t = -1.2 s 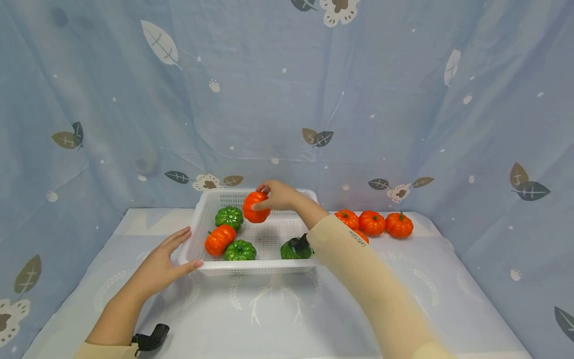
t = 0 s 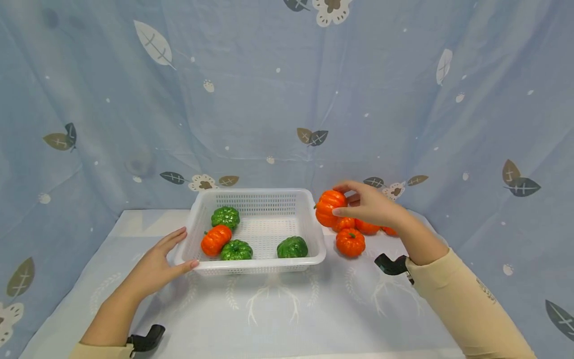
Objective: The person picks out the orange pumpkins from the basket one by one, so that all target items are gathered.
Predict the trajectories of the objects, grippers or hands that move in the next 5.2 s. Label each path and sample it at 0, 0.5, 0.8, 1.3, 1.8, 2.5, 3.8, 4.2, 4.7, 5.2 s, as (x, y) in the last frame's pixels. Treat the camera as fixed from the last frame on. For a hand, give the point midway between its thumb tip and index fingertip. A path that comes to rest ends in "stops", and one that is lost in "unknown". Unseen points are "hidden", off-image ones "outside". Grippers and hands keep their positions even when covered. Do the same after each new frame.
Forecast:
orange pumpkin: (330, 208) (363, 224) (376, 231) (384, 242) (383, 247) (384, 252) (380, 246) stops
right hand: (330, 203) (364, 219) (378, 227) (387, 238) (385, 244) (389, 246) (384, 245) (382, 245) (381, 244) (386, 237)

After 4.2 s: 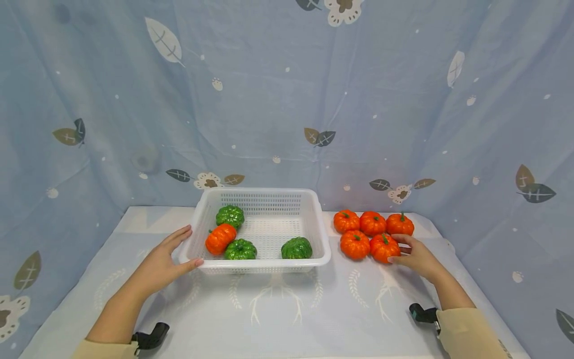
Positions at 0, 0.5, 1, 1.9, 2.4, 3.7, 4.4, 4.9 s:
orange pumpkin: (221, 239) (221, 239) (221, 239) (221, 239) (221, 239) (220, 239) (222, 232) (236, 223)
right hand: (387, 248) (386, 247) (391, 240) (313, 215) (261, 218) (216, 230) (219, 227) (237, 220)

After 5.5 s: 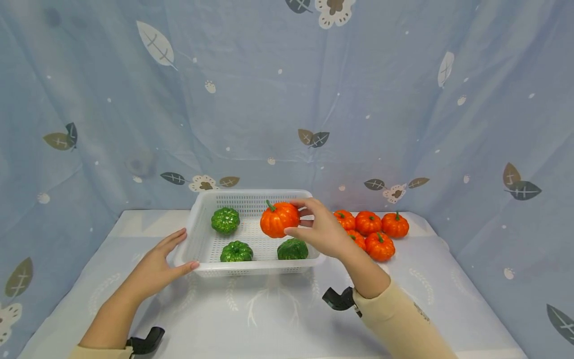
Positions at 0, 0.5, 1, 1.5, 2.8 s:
orange pumpkin: (279, 219) (337, 225) (387, 228) (409, 239) (408, 248)
right hand: (284, 217) (344, 226) (394, 230) (415, 241) (414, 249)

